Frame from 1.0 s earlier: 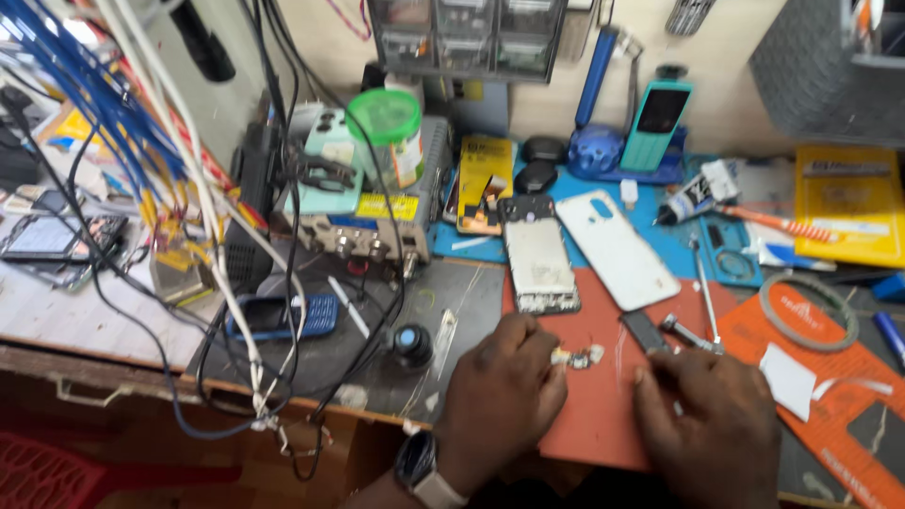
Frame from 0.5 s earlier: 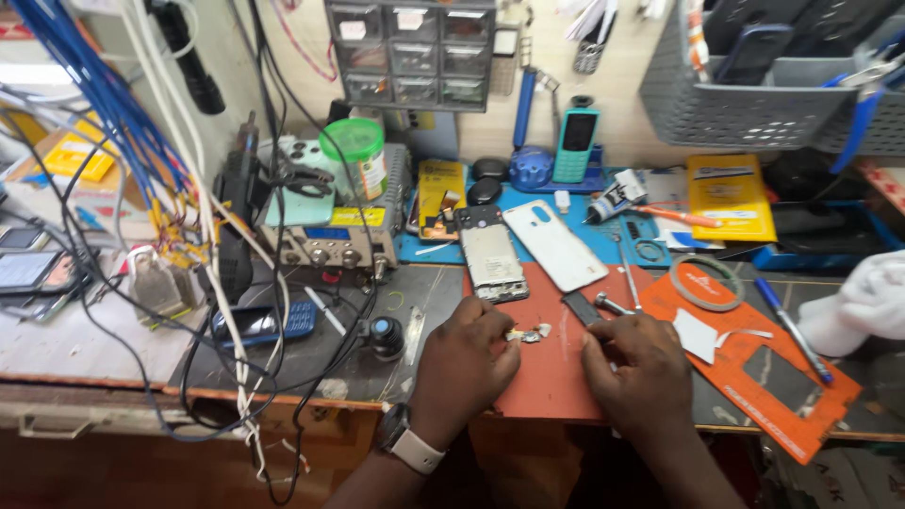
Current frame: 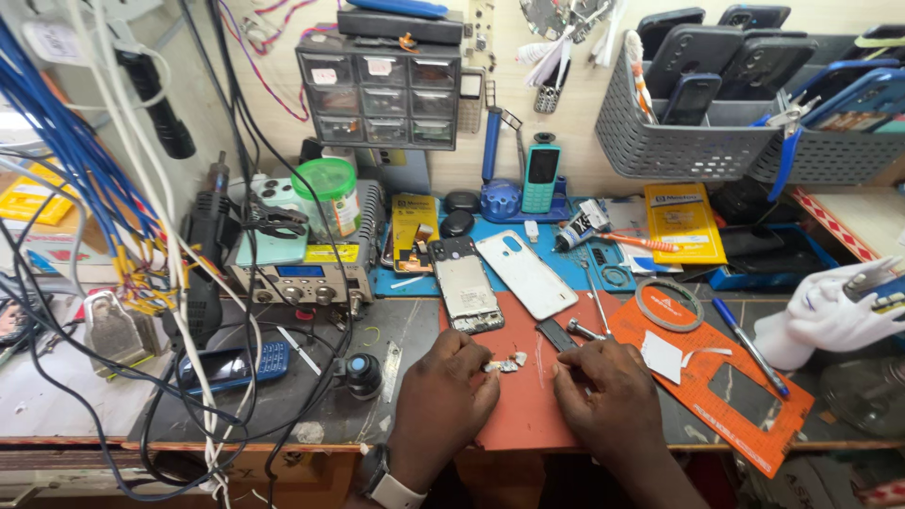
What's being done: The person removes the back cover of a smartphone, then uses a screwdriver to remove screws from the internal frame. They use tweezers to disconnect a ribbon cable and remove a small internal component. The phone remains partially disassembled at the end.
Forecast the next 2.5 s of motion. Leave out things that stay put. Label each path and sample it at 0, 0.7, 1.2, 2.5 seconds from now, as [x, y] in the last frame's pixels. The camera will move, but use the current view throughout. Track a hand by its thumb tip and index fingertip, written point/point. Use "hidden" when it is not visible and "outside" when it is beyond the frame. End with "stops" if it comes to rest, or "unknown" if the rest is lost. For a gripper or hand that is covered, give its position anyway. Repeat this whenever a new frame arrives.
small phone circuit board: [505, 365] [504, 358] [500, 354] [460, 296]
opened smartphone body: [465, 284] [465, 284] [470, 275] [488, 258]
left hand: [494, 374]/[487, 364] [491, 367]/[482, 353] [471, 318]/[444, 284] [453, 307]/[445, 313]
right hand: [559, 371]/[567, 361] [552, 368]/[560, 358] [552, 365]/[558, 358] [484, 332]/[477, 311]

